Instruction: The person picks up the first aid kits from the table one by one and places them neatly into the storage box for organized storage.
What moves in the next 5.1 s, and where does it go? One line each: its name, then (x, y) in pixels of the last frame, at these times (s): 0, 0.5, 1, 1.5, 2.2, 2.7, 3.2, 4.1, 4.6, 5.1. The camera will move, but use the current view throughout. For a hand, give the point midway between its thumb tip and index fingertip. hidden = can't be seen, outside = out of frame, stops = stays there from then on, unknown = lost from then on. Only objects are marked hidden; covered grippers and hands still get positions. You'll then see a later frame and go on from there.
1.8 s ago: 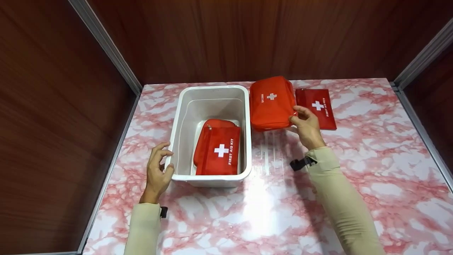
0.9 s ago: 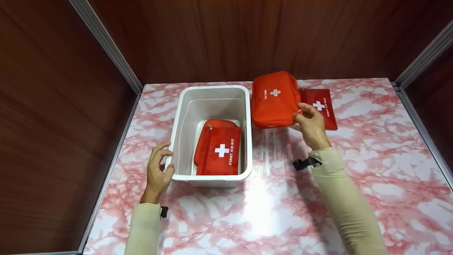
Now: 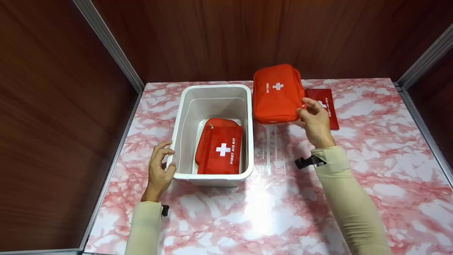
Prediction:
thick orange-red first aid bag: (277, 94) (277, 92) (275, 90) (272, 91) (261, 93) (251, 98) (241, 103) (225, 113) (218, 120) (213, 142)
right hand: (302, 102) (302, 101) (301, 100) (300, 100) (289, 101) (281, 105) (270, 110) (252, 117) (244, 121) (240, 126)

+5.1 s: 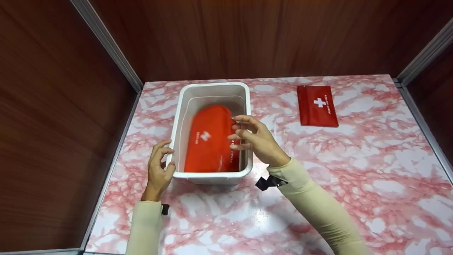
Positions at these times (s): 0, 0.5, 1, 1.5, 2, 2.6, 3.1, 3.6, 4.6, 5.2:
right hand: (239, 124) (247, 118) (262, 114) (278, 110) (289, 109) (301, 106) (311, 106) (318, 103) (328, 105) (331, 106)

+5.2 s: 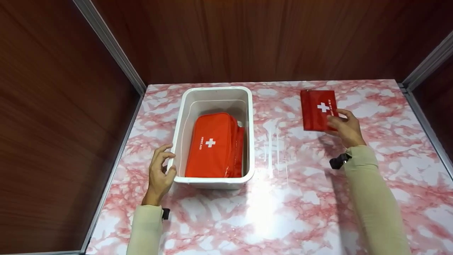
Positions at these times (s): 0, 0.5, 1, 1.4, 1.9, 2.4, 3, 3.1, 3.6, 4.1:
right hand: (335, 112) (338, 113) (337, 114) (337, 116) (336, 115) (336, 122) (337, 117) (337, 117) (340, 113) (343, 108)

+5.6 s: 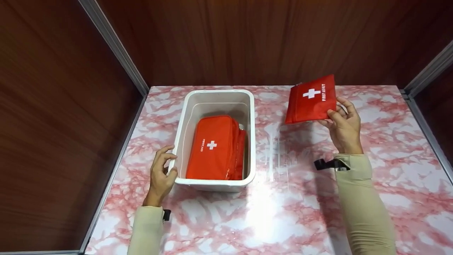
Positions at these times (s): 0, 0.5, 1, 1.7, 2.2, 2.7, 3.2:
flat dark red first aid pouch: (311, 101) (303, 102) (292, 101) (278, 98) (267, 102) (255, 109) (244, 116)
right hand: (335, 102) (327, 101) (317, 100) (304, 97) (293, 99) (279, 105) (265, 111)

